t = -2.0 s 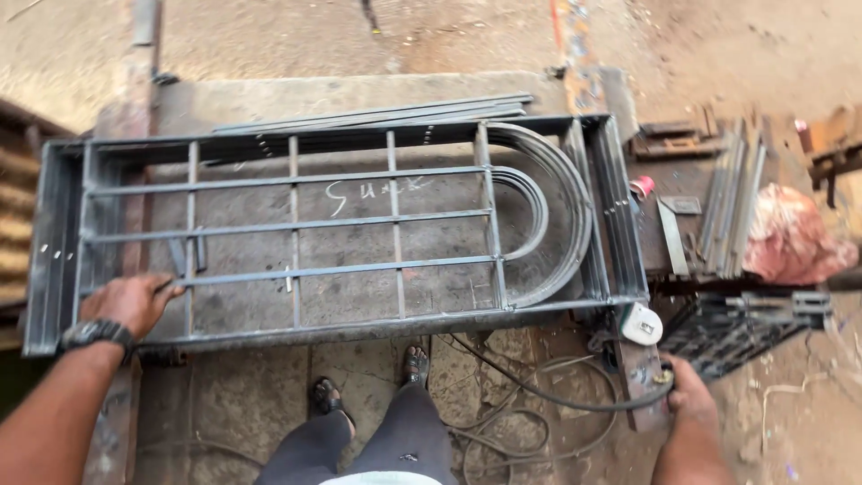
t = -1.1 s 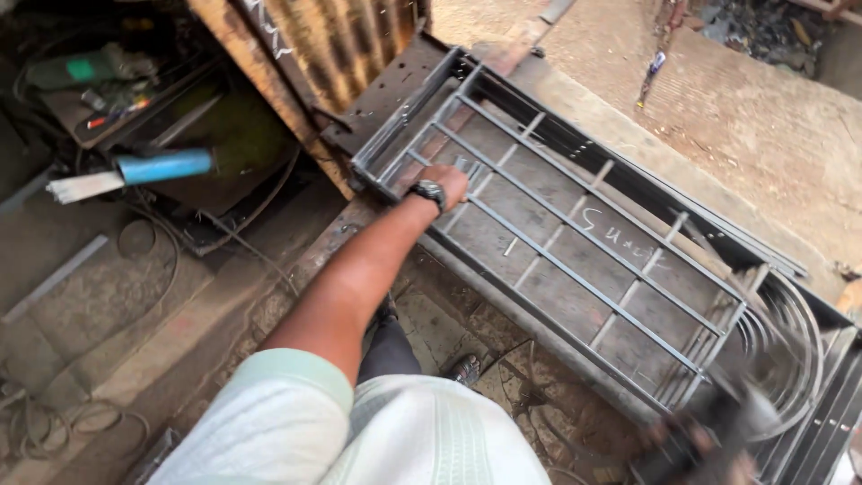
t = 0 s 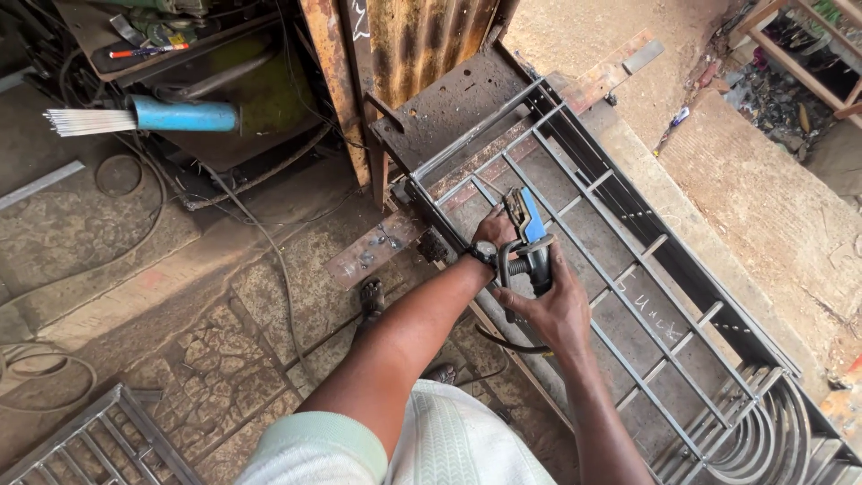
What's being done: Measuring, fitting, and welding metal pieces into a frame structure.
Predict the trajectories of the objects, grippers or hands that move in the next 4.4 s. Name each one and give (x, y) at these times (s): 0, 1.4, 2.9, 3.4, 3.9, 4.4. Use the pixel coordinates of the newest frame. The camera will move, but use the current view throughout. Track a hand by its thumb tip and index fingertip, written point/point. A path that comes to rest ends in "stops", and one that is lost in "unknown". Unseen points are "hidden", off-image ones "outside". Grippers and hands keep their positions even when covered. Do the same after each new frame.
left hand: (528, 244)/(525, 221) (530, 242)/(530, 228) (531, 242)/(531, 227) (536, 245)/(535, 228) (537, 244)/(536, 226) (545, 246)/(540, 229)

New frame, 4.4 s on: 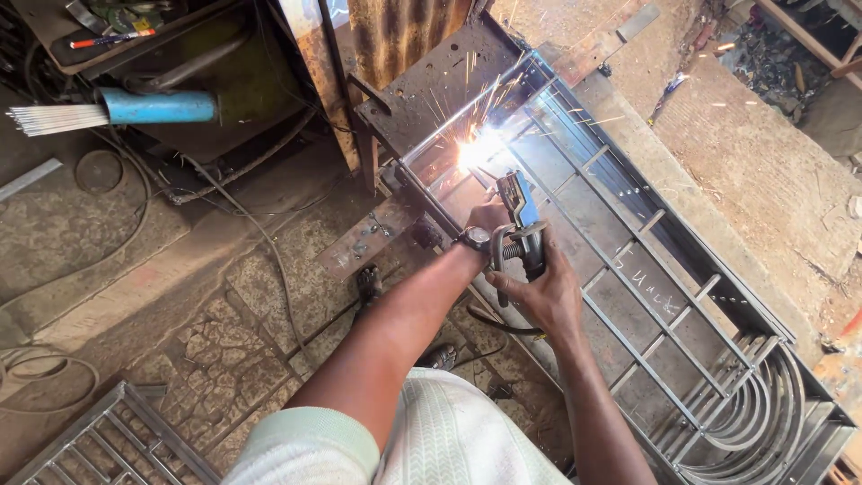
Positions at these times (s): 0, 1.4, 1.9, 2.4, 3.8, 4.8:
blue and black welding electrode holder: (523, 224) outside outside outside hidden hidden
white chalk stick: hidden hidden hidden hidden (647, 339) (620, 297)
right hand: (489, 279)/(544, 225) outside outside outside unknown

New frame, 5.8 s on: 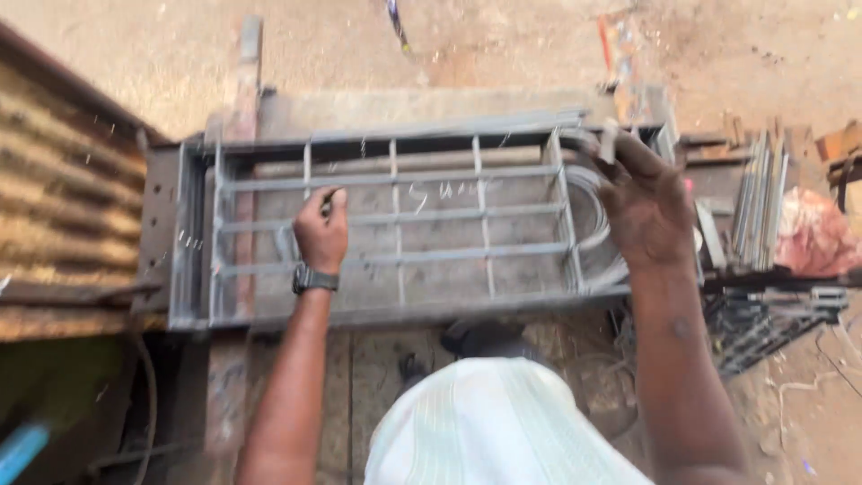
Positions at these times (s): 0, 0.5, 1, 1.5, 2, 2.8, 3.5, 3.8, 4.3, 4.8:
white chalk stick: (609, 140) (581, 95) hidden hidden hidden hidden hidden hidden hidden (774, 288)
long square steel bar: hidden hidden (403, 146) (396, 100) (456, 161) (482, 231) (470, 234) (469, 236) (471, 242) (488, 238)
left hand: (342, 191)/(339, 190) (369, 148)/(367, 139) (353, 162)/(349, 148) (361, 103)/(352, 101) (356, 169)/(353, 163) (364, 244)/(360, 236) (340, 248)/(342, 246) (346, 249)/(346, 247) (357, 256)/(359, 254) (361, 258)/(361, 255)
right hand: (639, 165)/(602, 150) (577, 103)/(571, 98) (543, 133)/(545, 121) (551, 111)/(544, 94) (635, 152)/(636, 150) (645, 221)/(646, 216) (523, 236)/(531, 230) (522, 239)/(525, 234) (500, 264)/(506, 237) (739, 277)/(758, 274)

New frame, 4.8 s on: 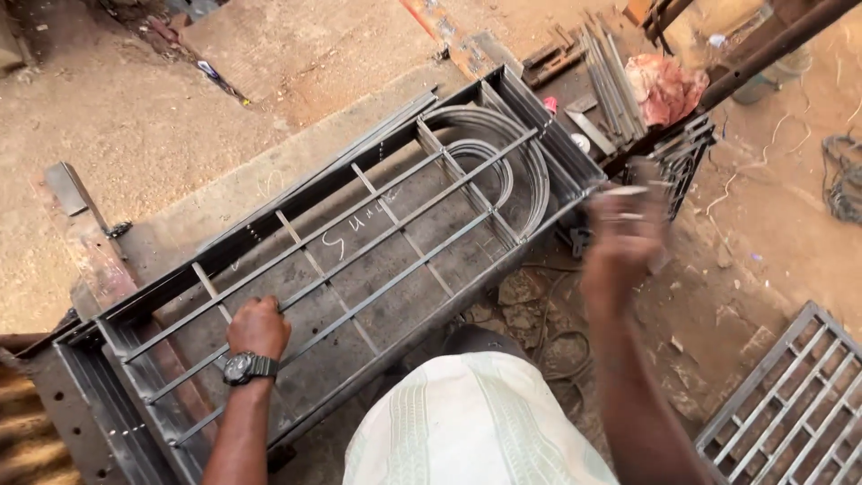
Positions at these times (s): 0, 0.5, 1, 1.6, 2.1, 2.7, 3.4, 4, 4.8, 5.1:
white chalk stick: (626, 191) (439, 205) (421, 210) (482, 160) (494, 168) (501, 171) (471, 183) (461, 186) (459, 190) (505, 156)
long square steel bar: (391, 232) (390, 252) (388, 256) (390, 238) (386, 242) stops
left hand: (274, 315)/(273, 311) (267, 336)/(269, 331) (281, 326)/(280, 310) (440, 203)/(434, 222) (436, 211)/(428, 220) stops
right hand: (597, 193)/(613, 180) (447, 228)/(440, 213) (436, 228)/(430, 217) (492, 158)/(479, 155) (506, 165)/(497, 163) (514, 171)/(509, 169) (483, 178)/(476, 177) (471, 184)/(467, 183) (469, 194)/(467, 193) (518, 161)/(512, 158)

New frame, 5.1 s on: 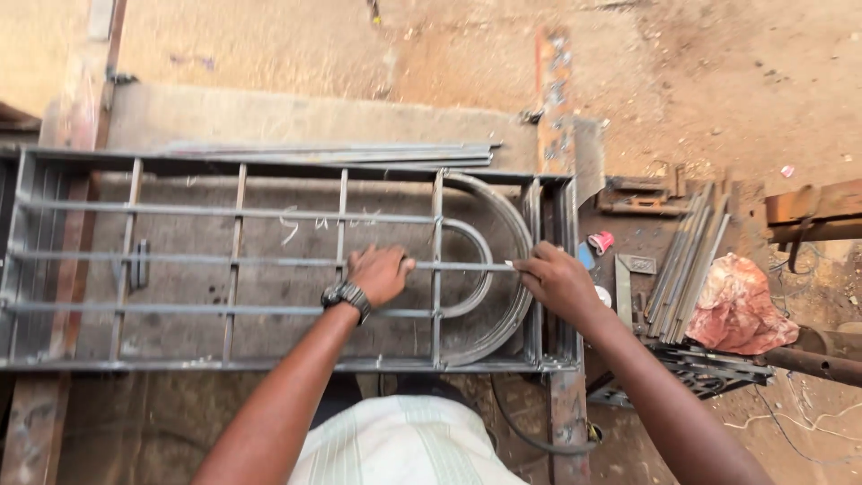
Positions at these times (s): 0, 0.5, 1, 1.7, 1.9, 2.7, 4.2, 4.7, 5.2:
long square steel bar: (339, 263) (340, 257) (338, 260) (350, 263) (352, 265) (350, 109) hidden hidden hidden
left hand: (411, 261)/(404, 259) (409, 256)/(402, 257) (405, 259)/(399, 261) (381, 271)/(382, 257) (368, 262)/(375, 257) (346, 108)/(349, 96) (126, 343)/(126, 336) (145, 276)/(142, 266) (153, 278)/(153, 275)
right hand: (517, 277)/(515, 270) (506, 273)/(503, 268) (520, 279)/(519, 278) (570, 301)/(577, 297) (590, 316)/(610, 306) (578, 473)/(612, 465) unknown

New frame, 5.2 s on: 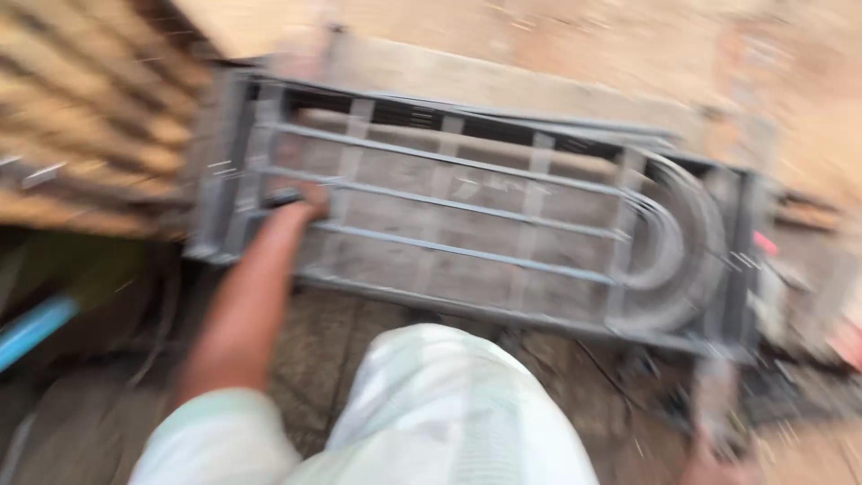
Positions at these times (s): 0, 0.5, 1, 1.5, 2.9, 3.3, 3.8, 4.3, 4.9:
blue and black welding electrode holder: hidden hidden hidden (824, 475) outside outside outside outside outside
short steel bar piece: hidden (287, 195) (557, 297) (637, 286) (662, 366) (656, 296) (616, 281) (608, 292) (614, 289)
left hand: (321, 190)/(316, 190) (301, 215)/(288, 209) (580, 302)/(574, 299) (658, 293)/(655, 292) (685, 367)/(685, 366) (672, 295)/(666, 296) (629, 288)/(632, 286) (624, 295)/(619, 296) (632, 294)/(614, 294)
right hand: (687, 444)/(721, 454) (797, 478)/outside (675, 420)/(661, 423) (804, 459)/(828, 456) outside outside outside outside outside/(838, 246)

